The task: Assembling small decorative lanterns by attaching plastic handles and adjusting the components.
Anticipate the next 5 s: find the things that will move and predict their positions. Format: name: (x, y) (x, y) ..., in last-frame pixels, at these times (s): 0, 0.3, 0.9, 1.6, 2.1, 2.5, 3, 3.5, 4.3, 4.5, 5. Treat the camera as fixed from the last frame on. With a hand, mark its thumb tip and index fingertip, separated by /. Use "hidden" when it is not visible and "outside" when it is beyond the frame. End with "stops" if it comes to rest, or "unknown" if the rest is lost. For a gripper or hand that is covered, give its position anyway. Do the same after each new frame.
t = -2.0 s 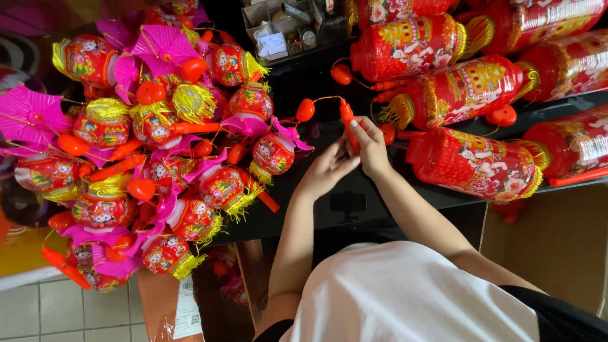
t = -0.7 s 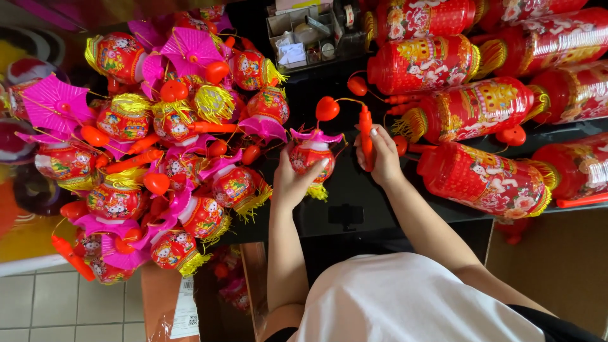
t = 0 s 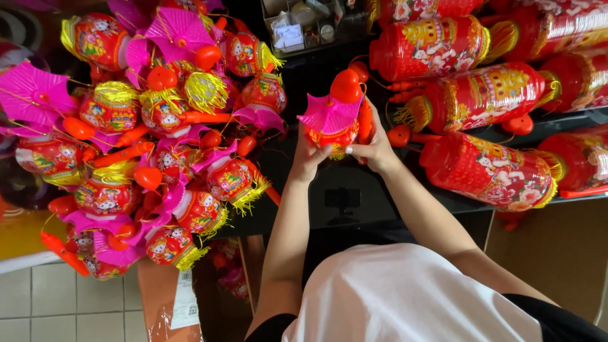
small red lantern with pink roof: (332, 125) (337, 121) (338, 119) (342, 122) (325, 121) (338, 129) (339, 129) (347, 137) (359, 138) (336, 138) (321, 127)
orange-red plastic handle tube: (366, 122) (370, 119) (371, 118) (372, 123) (373, 127) (382, 122) (380, 130) (376, 130) (370, 130) (369, 130) (360, 120)
left hand: (335, 146)/(315, 104) (314, 128)/(312, 112) (311, 132)/(302, 122) (341, 152)/(322, 110) (344, 150)/(316, 112) (347, 165)/(339, 129) (332, 161)/(335, 140) (353, 177)/(341, 165) (325, 166)/(334, 116) (329, 151)/(335, 118) (297, 122)/(317, 116)
right hand: (343, 148)/(360, 91) (347, 144)/(360, 97) (350, 145)/(361, 99) (354, 148)/(364, 98) (356, 127)/(356, 127) (368, 130)/(364, 119) (363, 146)/(361, 137) (353, 156)/(353, 146) (357, 154)/(354, 144) (353, 145)/(350, 124) (360, 123)/(356, 104)

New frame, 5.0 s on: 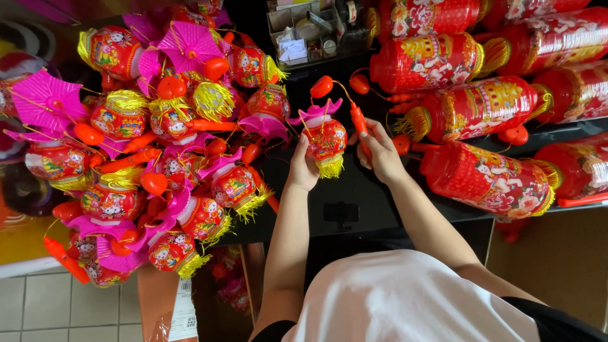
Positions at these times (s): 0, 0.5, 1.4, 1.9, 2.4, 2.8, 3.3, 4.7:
small red lantern with pink roof: (325, 138) (323, 137) (321, 135) (323, 137) (331, 149) (337, 184) (353, 204) (297, 152)
orange-red plastic handle tube: (362, 131) (362, 137) (361, 138) (365, 136) (374, 156) (381, 172) (380, 183) (371, 153)
left hand: (302, 133)/(320, 127) (306, 138)/(319, 129) (303, 134)/(315, 126) (305, 133)/(318, 126) (313, 149)/(327, 148) (342, 199)/(332, 162) (348, 215)/(348, 212) (380, 157)/(356, 140)
right hand: (362, 134)/(358, 117) (363, 133)/(358, 125) (362, 133)/(351, 132) (366, 129)/(357, 133) (371, 137)/(357, 147) (375, 174)/(375, 158) (390, 206)/(377, 198) (373, 146)/(364, 144)

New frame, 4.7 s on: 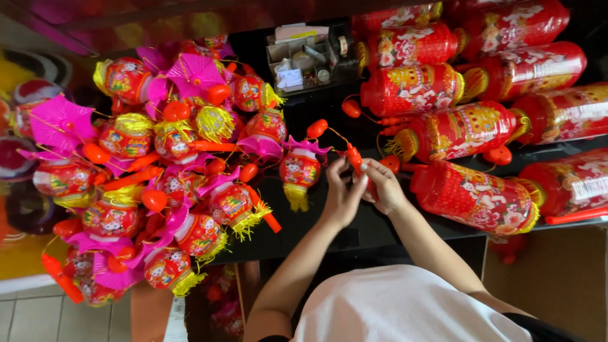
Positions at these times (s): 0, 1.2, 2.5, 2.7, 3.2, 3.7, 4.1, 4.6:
orange-red plastic handle tube: (361, 171) (358, 168) (357, 169) (358, 169) (358, 170) (348, 191) (337, 188) (383, 146)
left hand: (368, 174)/(346, 159) (336, 154)/(344, 147) (333, 153)/(340, 149) (333, 153)/(341, 150) (332, 151)/(340, 150) (323, 146)/(334, 152) (322, 147)/(343, 153) (332, 149)/(344, 158)
right hand: (364, 165)/(355, 163) (364, 174)/(363, 167) (362, 174)/(363, 177) (357, 177)/(365, 170) (358, 177)/(365, 172) (346, 198)/(347, 191) (329, 192)/(335, 187) (370, 147)/(370, 139)

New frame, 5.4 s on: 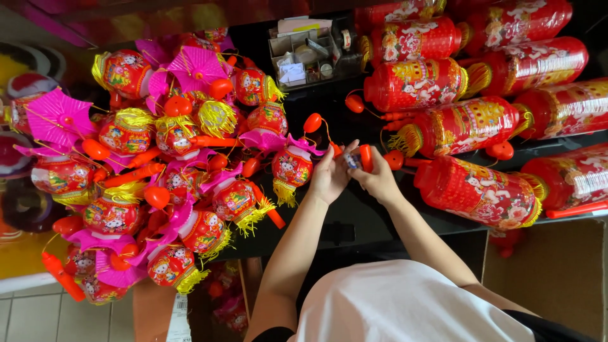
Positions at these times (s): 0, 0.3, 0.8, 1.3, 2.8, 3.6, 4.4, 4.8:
orange-red plastic handle tube: (366, 158) (358, 142) (350, 137) (363, 180) (363, 175) (360, 175) (358, 171) (360, 169)
blue and white battery: (350, 161) (350, 143) (345, 140) (350, 142) stops
blue and white battery: (355, 161) (361, 157) (370, 151) (382, 144) stops
left hand: (330, 144)/(349, 145) (337, 148)/(340, 147) (336, 148)/(340, 147) (337, 154)/(343, 148) (343, 157)/(344, 148) stops
right hand: (350, 170)/(355, 158) (345, 152)/(355, 139) (344, 147)/(351, 131) (356, 185)/(358, 175) (360, 180)/(369, 174) (358, 179)/(367, 173) (359, 174)/(367, 170) (357, 174)/(368, 169)

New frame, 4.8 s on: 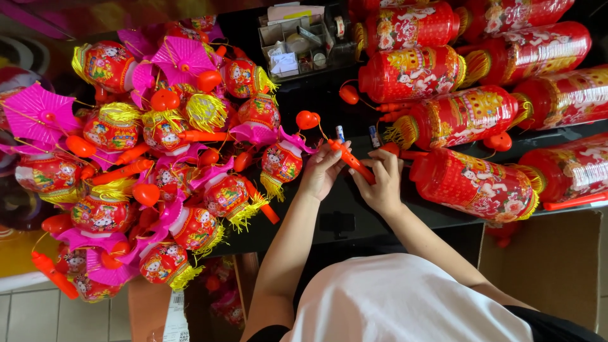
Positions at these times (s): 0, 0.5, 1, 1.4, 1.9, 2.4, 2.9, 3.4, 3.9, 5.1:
small red lantern with pink roof: (282, 161) (282, 161) (282, 161) (282, 161) (282, 161) (288, 169) (350, 190) (344, 195) (257, 245) hidden
orange-red plastic handle tube: (354, 163) (354, 164) (355, 163) (355, 163) (353, 161) (363, 161) (420, 153) (380, 182) (263, 204) hidden
left hand: (341, 152)/(340, 140) (341, 152)/(341, 141) (340, 153)/(340, 140) (340, 153)/(340, 141) (343, 154)/(341, 144) (348, 188)/(355, 173) (340, 232)/(303, 156) (346, 211)/(337, 186) (271, 274)/(240, 243) (298, 218)/(275, 205)
right hand: (352, 169)/(363, 163) (351, 168)/(360, 162) (351, 170)/(361, 159) (353, 170)/(358, 160) (358, 167)/(358, 165) (356, 170)/(363, 164) (405, 170)/(391, 150) (378, 181)/(367, 174) (270, 227)/(261, 219) unknown

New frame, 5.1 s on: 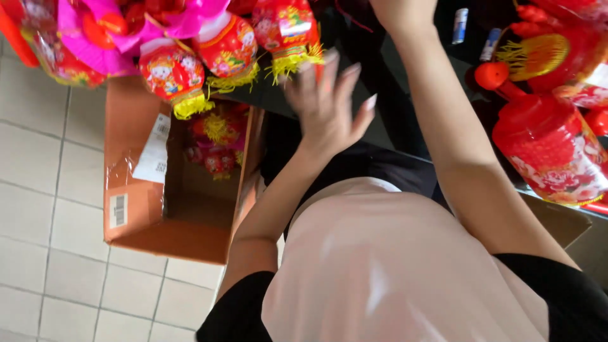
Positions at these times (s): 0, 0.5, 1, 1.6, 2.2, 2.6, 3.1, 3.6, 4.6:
small red lantern with pink roof: hidden hidden outside (477, 53) (428, 117) (428, 111) (422, 128) (423, 126) (461, 40)
left hand: (367, 99)/(351, 66) (374, 52)/(341, 12) (408, 54)/(379, 6) (451, 75)/(448, 81) (488, 56)/(493, 77) (496, 57)/(500, 80) (523, 79)/(518, 98) (507, 74)/(515, 88) (503, 57)/(508, 57)

